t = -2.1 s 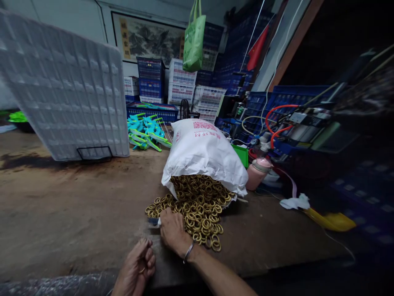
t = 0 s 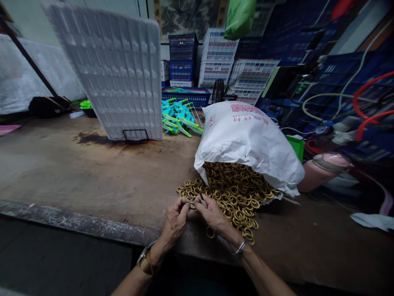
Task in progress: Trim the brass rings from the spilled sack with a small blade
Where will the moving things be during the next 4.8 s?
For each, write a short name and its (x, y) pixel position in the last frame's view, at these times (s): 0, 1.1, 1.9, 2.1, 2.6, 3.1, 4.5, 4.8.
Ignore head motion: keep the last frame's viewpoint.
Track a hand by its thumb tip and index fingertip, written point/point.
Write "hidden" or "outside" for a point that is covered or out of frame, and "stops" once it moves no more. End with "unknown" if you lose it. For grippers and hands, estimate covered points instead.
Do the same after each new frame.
small blade with white-wrapped handle: (203, 200) (205, 201) (197, 211) (196, 209) (190, 216) (188, 218) (179, 204) (194, 206)
brass ring: (192, 206) (193, 207) (188, 218) (187, 219) (182, 219) (180, 220) hidden hidden
left hand: (190, 204)/(192, 206) (193, 208)/(193, 211) (188, 215)/(185, 227) (186, 216)/(184, 224) (181, 213)/(181, 221) (182, 214)/(179, 222) (168, 219)/(169, 224) (179, 211)/(178, 205)
right hand: (195, 201)/(196, 206) (195, 203)/(197, 210) (189, 212)/(192, 219) (189, 212)/(191, 219) (195, 220)/(187, 220) (196, 222)/(187, 219) (187, 206)/(181, 202) (187, 209)/(189, 214)

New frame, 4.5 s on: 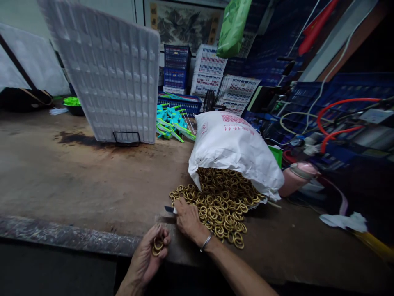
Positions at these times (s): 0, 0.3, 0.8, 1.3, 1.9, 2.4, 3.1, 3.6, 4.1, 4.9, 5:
small blade with white-wrapped handle: (172, 210) (188, 212) (195, 211) (203, 214) (199, 227) (208, 217) (204, 240) (207, 235) (209, 228) stops
handful of brass rings: (158, 244) hidden hidden hidden hidden hidden (174, 247) hidden hidden hidden hidden
brass ring: hidden (178, 218) (187, 226) (196, 225) (197, 225) (204, 243) hidden hidden hidden hidden hidden
left hand: (162, 226)/(162, 231) (174, 217)/(172, 210) (186, 224)/(187, 226) (196, 225)/(196, 237) (202, 224)/(196, 233) (201, 242)/(198, 251) (180, 228)/(181, 227) (198, 232)/(196, 236) (196, 232)/(195, 238) (198, 234)/(196, 242) (197, 234)/(196, 243)
right hand: (180, 212)/(175, 208) (181, 215)/(183, 220) (188, 215)/(189, 222) (196, 215)/(197, 225) (205, 231)/(197, 228) (214, 224)/(206, 219) (210, 246)/(202, 233) (201, 235)/(200, 235) (200, 226)/(199, 238) (201, 226)/(203, 240) (201, 226)/(203, 240)

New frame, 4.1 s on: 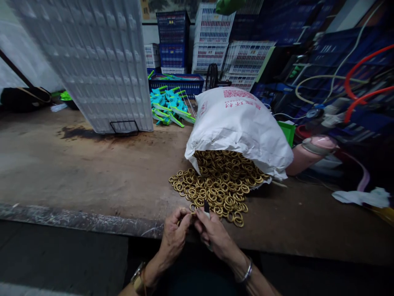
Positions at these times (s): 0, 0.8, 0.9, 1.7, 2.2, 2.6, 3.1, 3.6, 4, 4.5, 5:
small blade with white-wrapped handle: (206, 210) (208, 208) (208, 209) (196, 220) (194, 219) (189, 212) (192, 211) (190, 208) (184, 205) (194, 209) (195, 206)
handful of brass rings: hidden hidden hidden hidden hidden (168, 237) (169, 231) (165, 232) (163, 231) hidden hidden
brass ring: (193, 215) (195, 218) (195, 218) (190, 219) (187, 225) hidden hidden hidden hidden hidden hidden
left hand: (192, 214)/(192, 219) (194, 216)/(193, 223) (194, 216)/(193, 223) (190, 214)/(188, 221) (188, 225)/(187, 236) (175, 218)/(177, 222) (172, 213)/(172, 218) (171, 209)/(172, 216) (168, 207)/(168, 214) (180, 209)/(181, 212) (184, 210)/(184, 221)
right hand: (196, 208)/(197, 219) (198, 208)/(201, 220) (197, 208)/(200, 221) (204, 227)/(194, 220) (203, 228)/(195, 220) (199, 217)/(192, 209) (201, 217)/(194, 205) (197, 212)/(192, 207) (190, 208)/(189, 202) (188, 208)/(188, 209) (186, 208)/(189, 212)

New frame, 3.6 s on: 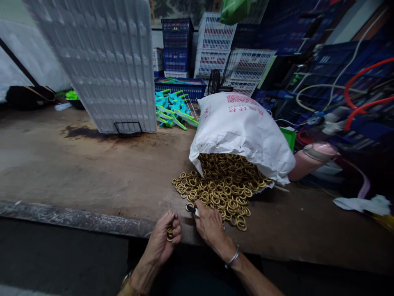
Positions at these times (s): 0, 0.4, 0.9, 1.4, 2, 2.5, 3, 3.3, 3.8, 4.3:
small blade with white-wrapped handle: (193, 210) (187, 207) (198, 211) (199, 208) (193, 218) (190, 216) (188, 195) (187, 193) (207, 194) (208, 202)
handful of brass rings: (169, 234) (167, 233) hidden hidden hidden hidden (170, 236) (170, 232) (185, 222) hidden
left hand: (175, 211)/(176, 217) (172, 209)/(172, 215) (184, 211)/(185, 214) (188, 212)/(188, 223) (188, 213)/(187, 221) (186, 222)/(184, 232) (175, 216)/(178, 220) (173, 215)/(174, 220) (190, 203)/(188, 200) (194, 206)/(193, 212)
right hand: (200, 214)/(195, 209) (193, 211)/(192, 204) (192, 210)/(191, 211) (190, 210)/(193, 214) (200, 224)/(190, 219) (200, 220)/(193, 217) (194, 197)/(192, 194) (194, 196)/(192, 195) (194, 193)/(193, 197) (197, 201)/(196, 202)

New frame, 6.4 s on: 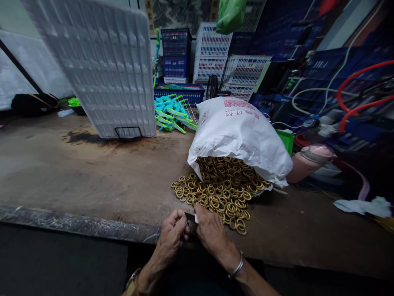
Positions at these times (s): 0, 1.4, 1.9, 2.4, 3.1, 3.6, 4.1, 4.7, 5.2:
small blade with white-wrapped handle: (193, 218) (193, 201) (200, 201) (204, 195) (202, 194) (203, 194) (201, 195) (196, 208) (198, 205)
brass ring: hidden (186, 201) (190, 202) (194, 202) (193, 199) (192, 199) (191, 204) (191, 207) (192, 210)
left hand: (187, 215)/(185, 223) (186, 198)/(185, 200) (189, 200)/(187, 207) (192, 203)/(194, 207) (193, 200)/(190, 207) (193, 200)/(192, 208) (190, 203)/(190, 210) (194, 203)/(190, 210) (193, 209)/(190, 217)
right hand: (200, 217)/(194, 216) (195, 203)/(188, 200) (194, 198)/(193, 204) (194, 194)/(196, 203) (193, 191)/(195, 199) (192, 193)/(194, 200) (192, 195)/(192, 202) (205, 214)/(194, 209) (205, 207)/(199, 206)

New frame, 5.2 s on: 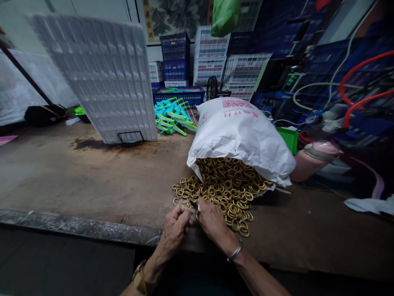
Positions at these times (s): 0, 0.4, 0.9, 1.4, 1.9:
brass ring: hidden (190, 206) (189, 210) (192, 214) (195, 219)
left hand: (192, 210)/(189, 219) (184, 202)/(188, 211) (188, 208)/(188, 212) (193, 212)/(192, 216) (195, 214)/(195, 218)
right hand: (206, 208)/(200, 208) (193, 200)/(192, 209) (192, 205)/(191, 210) (194, 206)/(192, 211) (195, 207)/(197, 214)

